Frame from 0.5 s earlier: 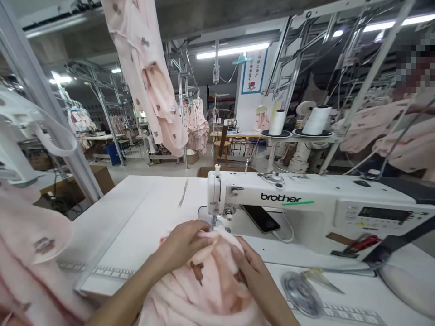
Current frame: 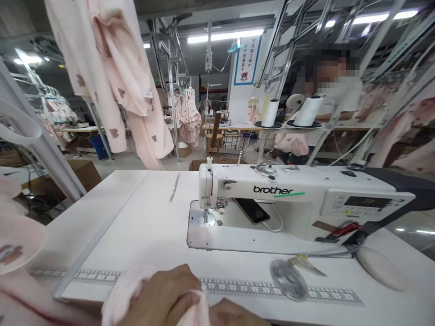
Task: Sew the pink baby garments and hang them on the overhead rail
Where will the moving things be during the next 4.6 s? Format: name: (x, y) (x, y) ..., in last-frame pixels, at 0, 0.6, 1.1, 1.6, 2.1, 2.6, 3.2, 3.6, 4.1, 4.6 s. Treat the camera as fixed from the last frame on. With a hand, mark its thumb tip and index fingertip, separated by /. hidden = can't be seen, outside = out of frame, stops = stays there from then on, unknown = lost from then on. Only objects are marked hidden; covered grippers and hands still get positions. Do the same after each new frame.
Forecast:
pink bear-print baby garment: (153, 301) (181, 285) (176, 281) (172, 277) (191, 291) (196, 275) (201, 267) (203, 259) (199, 271) (200, 273)
left hand: (193, 292)/(198, 302) (206, 280)/(210, 280) unknown
right hand: (206, 304)/outside (210, 277)/(216, 279) unknown

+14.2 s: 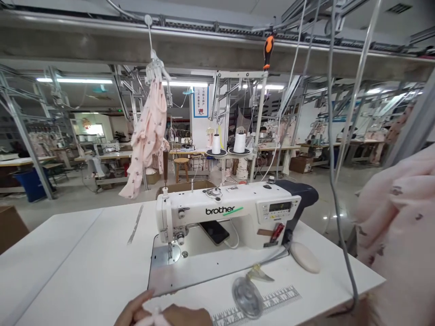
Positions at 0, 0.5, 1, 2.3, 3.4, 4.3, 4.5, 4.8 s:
pink bear-print baby garment: (153, 320) (155, 320) outside (172, 309) outside outside (173, 318) (172, 308)
right hand: outside (161, 300)/(160, 300) (177, 261)/(176, 264) (180, 252)/(180, 256) (181, 249)/(180, 253) (183, 248)/(181, 254) (179, 244)/(178, 251) (182, 238)/(180, 247)

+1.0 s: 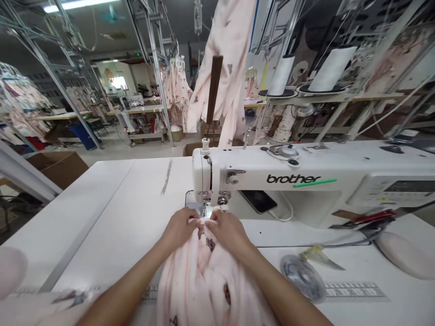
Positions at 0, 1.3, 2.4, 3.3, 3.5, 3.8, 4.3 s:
pink bear-print baby garment: (204, 281) (209, 263) (209, 279) (206, 276) (210, 270) (208, 262) (208, 261)
left hand: (197, 219)/(200, 224) (196, 212)/(201, 214) (196, 208)/(201, 211) (197, 205)/(200, 207) (198, 205)/(201, 205) (197, 206)/(202, 204) (197, 208)/(202, 210)
right hand: (212, 221)/(211, 224) (214, 212)/(214, 215) (215, 209)/(214, 213) (217, 208)/(214, 213) (214, 205)/(213, 211) (219, 201)/(214, 207) (220, 202)/(215, 208)

